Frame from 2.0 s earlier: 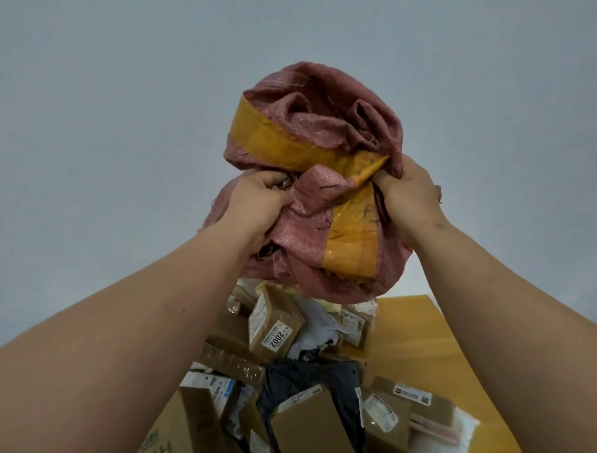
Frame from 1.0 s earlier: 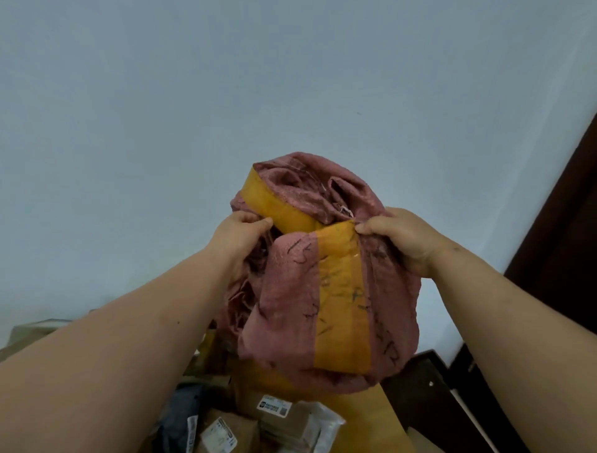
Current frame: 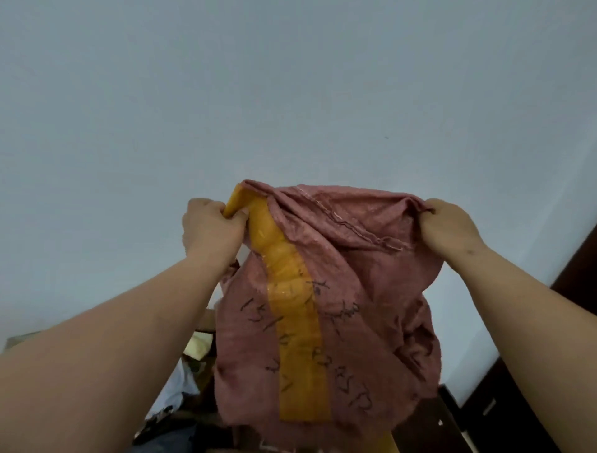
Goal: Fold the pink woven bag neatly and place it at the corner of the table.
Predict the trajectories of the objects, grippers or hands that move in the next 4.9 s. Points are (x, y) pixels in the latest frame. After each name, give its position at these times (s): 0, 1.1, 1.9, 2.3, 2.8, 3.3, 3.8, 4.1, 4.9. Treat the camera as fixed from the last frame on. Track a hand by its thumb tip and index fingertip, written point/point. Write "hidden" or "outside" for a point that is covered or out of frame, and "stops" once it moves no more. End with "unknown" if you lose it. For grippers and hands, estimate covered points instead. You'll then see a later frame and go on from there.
pink woven bag with yellow tape: (326, 308) (327, 298) (317, 317) (317, 328) (331, 328) (326, 318) (306, 291) (296, 281) (314, 271)
left hand: (245, 210)/(231, 232) (326, 250)/(283, 194) (320, 249)/(291, 215) (313, 263)/(306, 244) (320, 271)/(307, 237) (310, 259)/(311, 241) (294, 215)/(285, 212) (285, 224)/(277, 226) (285, 235)/(275, 240)
right hand: (426, 211)/(417, 223) (341, 216)/(329, 223) (338, 237)/(333, 238) (337, 236)/(346, 219) (334, 242)/(333, 237) (338, 226)/(340, 241) (327, 239)/(318, 239) (316, 218)/(341, 195) (333, 201)/(345, 198)

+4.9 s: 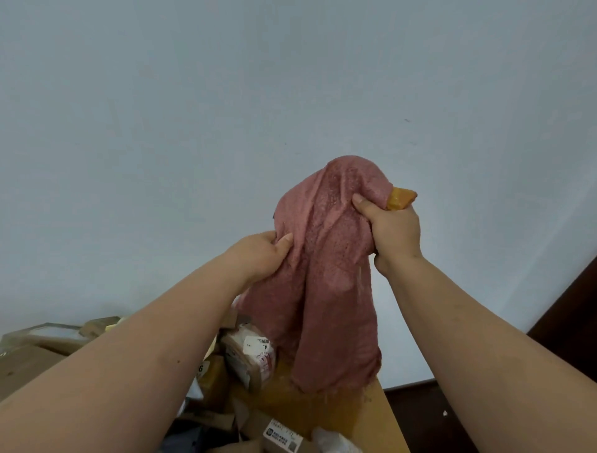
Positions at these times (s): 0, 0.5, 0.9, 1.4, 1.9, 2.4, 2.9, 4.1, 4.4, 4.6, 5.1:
pink woven bag with yellow tape: (326, 271) (323, 315) (299, 282) (313, 297) (312, 321) (276, 274) (299, 255) (294, 255) (301, 268) (308, 290) (303, 346)
left hand: (294, 230)/(282, 235) (287, 215)/(296, 246) (288, 218)/(285, 227) (289, 244)/(270, 246) (280, 220)/(299, 233) (254, 198)/(240, 196) (261, 233)/(274, 244) (256, 232)/(277, 244) (267, 235)/(224, 246) (283, 261)/(233, 246) (285, 303)/(277, 311)
right hand: (349, 193)/(362, 189) (336, 243)/(323, 260) (309, 247)/(328, 205) (342, 220)/(343, 220) (351, 260)/(340, 257) (347, 249)/(346, 284) (337, 220)/(320, 220) (318, 230)/(302, 230) (328, 243)/(317, 244) (339, 255)/(330, 257) (330, 296)/(323, 301)

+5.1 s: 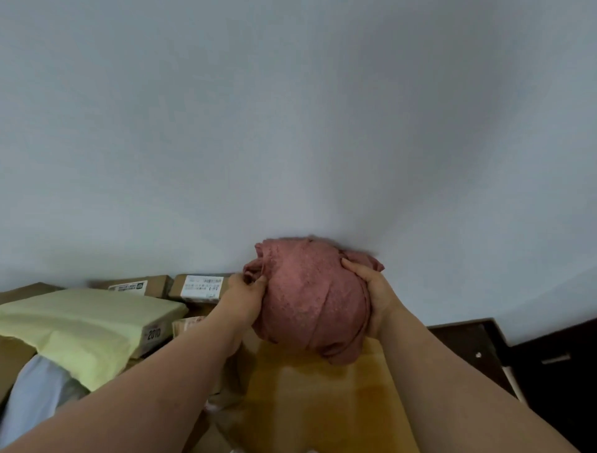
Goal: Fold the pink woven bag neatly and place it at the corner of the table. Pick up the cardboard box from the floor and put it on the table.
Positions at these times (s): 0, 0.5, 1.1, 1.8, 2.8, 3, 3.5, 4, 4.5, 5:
pink woven bag with yellow tape: (311, 297) (314, 310) (312, 306) (309, 297) (291, 256) stops
small cardboard box labeled 2004: hidden hidden hidden hidden (455, 443) (455, 443) (455, 443) (453, 439) outside outside
left hand: (264, 272)/(256, 279) (283, 254)/(262, 283) (272, 266)/(260, 289) (278, 286)/(245, 263) outside/(402, 397) outside/(468, 419) outside (448, 445)/outside (455, 435)/(463, 452) (508, 451)/outside
right hand: (337, 264)/(326, 268) (332, 257)/(361, 259) (325, 281)/(329, 270) (393, 281)/(397, 287) outside outside outside (474, 444)/(478, 425) outside/(470, 452) outside/(536, 451)

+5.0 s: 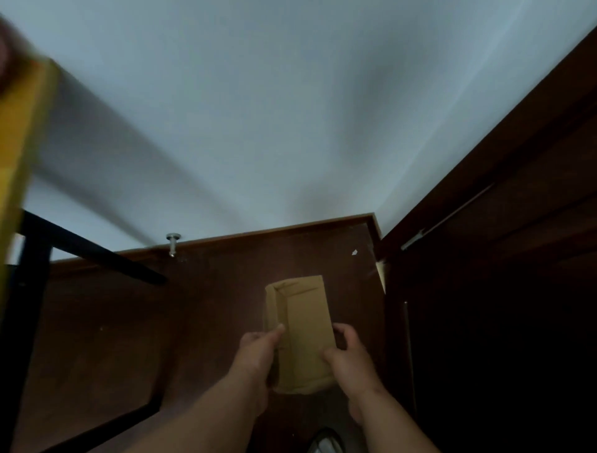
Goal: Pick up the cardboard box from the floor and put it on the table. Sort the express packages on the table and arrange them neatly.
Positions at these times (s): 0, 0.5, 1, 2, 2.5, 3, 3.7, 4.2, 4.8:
small cardboard box labeled 2004: (300, 333) outside hidden hidden hidden hidden outside hidden hidden
left hand: (284, 326)/(273, 333) outside unknown

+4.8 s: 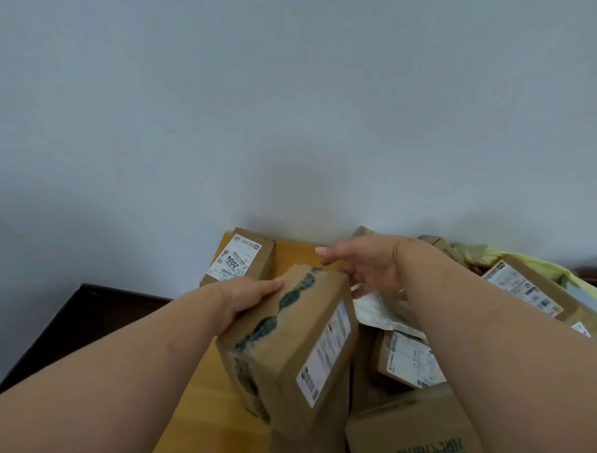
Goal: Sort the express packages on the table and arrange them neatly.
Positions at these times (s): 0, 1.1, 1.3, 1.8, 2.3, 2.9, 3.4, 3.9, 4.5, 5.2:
small cardboard box labeled 2004: (238, 260) (236, 260) (227, 258) (224, 250) stops
cardboard box with green patterned tape: (289, 346) (280, 291) (277, 293) (285, 272) (283, 257) stops
long cardboard box with blue-edged label: hidden (417, 291) (417, 291) (417, 291) (417, 291) (417, 291) (417, 291) (411, 299) (294, 259) (190, 375)
left hand: (288, 284)/(277, 309) (245, 274)/(230, 253) (240, 283)/(217, 252) (227, 284)/(213, 245) (217, 278)/(220, 252) (255, 249)/(246, 221) (366, 264)/(360, 282) (395, 273)/(383, 290) (241, 192)/(246, 200) (193, 312)/(190, 324)
right hand: (314, 258)/(317, 269) (284, 239)/(313, 248) (283, 243)/(316, 255) (281, 251)/(322, 235) (302, 245)/(322, 240) (341, 245)/(346, 232) (392, 285)/(397, 253) (394, 258)/(385, 255) (303, 236)/(310, 250) (200, 337)/(205, 327)

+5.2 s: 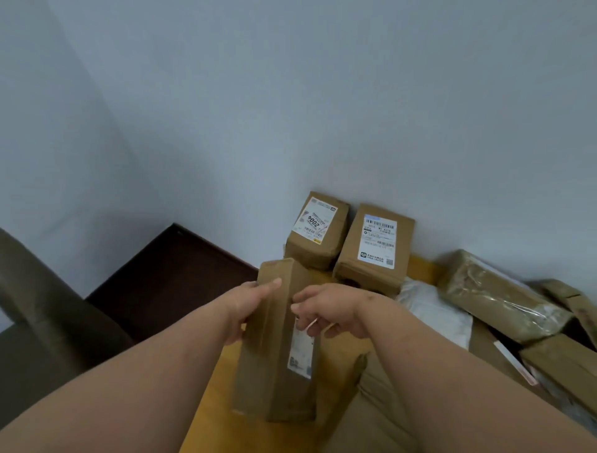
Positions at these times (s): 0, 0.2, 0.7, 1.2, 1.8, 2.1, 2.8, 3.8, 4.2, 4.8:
long cardboard box with blue-edged label: (277, 341) (272, 339) (289, 317) (290, 313) (263, 296) stops
creased cardboard box with orange-marked label: (368, 411) (368, 411) (368, 411) (375, 425) (345, 363) (363, 386) (338, 379) (325, 322) (335, 325) (344, 293)
left hand: (288, 281)/(277, 291) (262, 286)/(246, 286) (270, 286)/(272, 272) (316, 357)/(326, 307) (363, 406)/(350, 330) (340, 348)/(338, 318) (338, 334)/(346, 311) (323, 309)/(308, 278) (349, 291)/(338, 261) (458, 296)/(440, 291)
right hand: (292, 308)/(293, 300) (293, 327)/(292, 310) (321, 299)/(323, 290) (373, 358)/(382, 330) (368, 331)/(385, 333) (385, 301)/(389, 310) (386, 314)/(392, 314) (351, 307)/(362, 305) (418, 284)/(412, 283) (495, 289)/(513, 285)

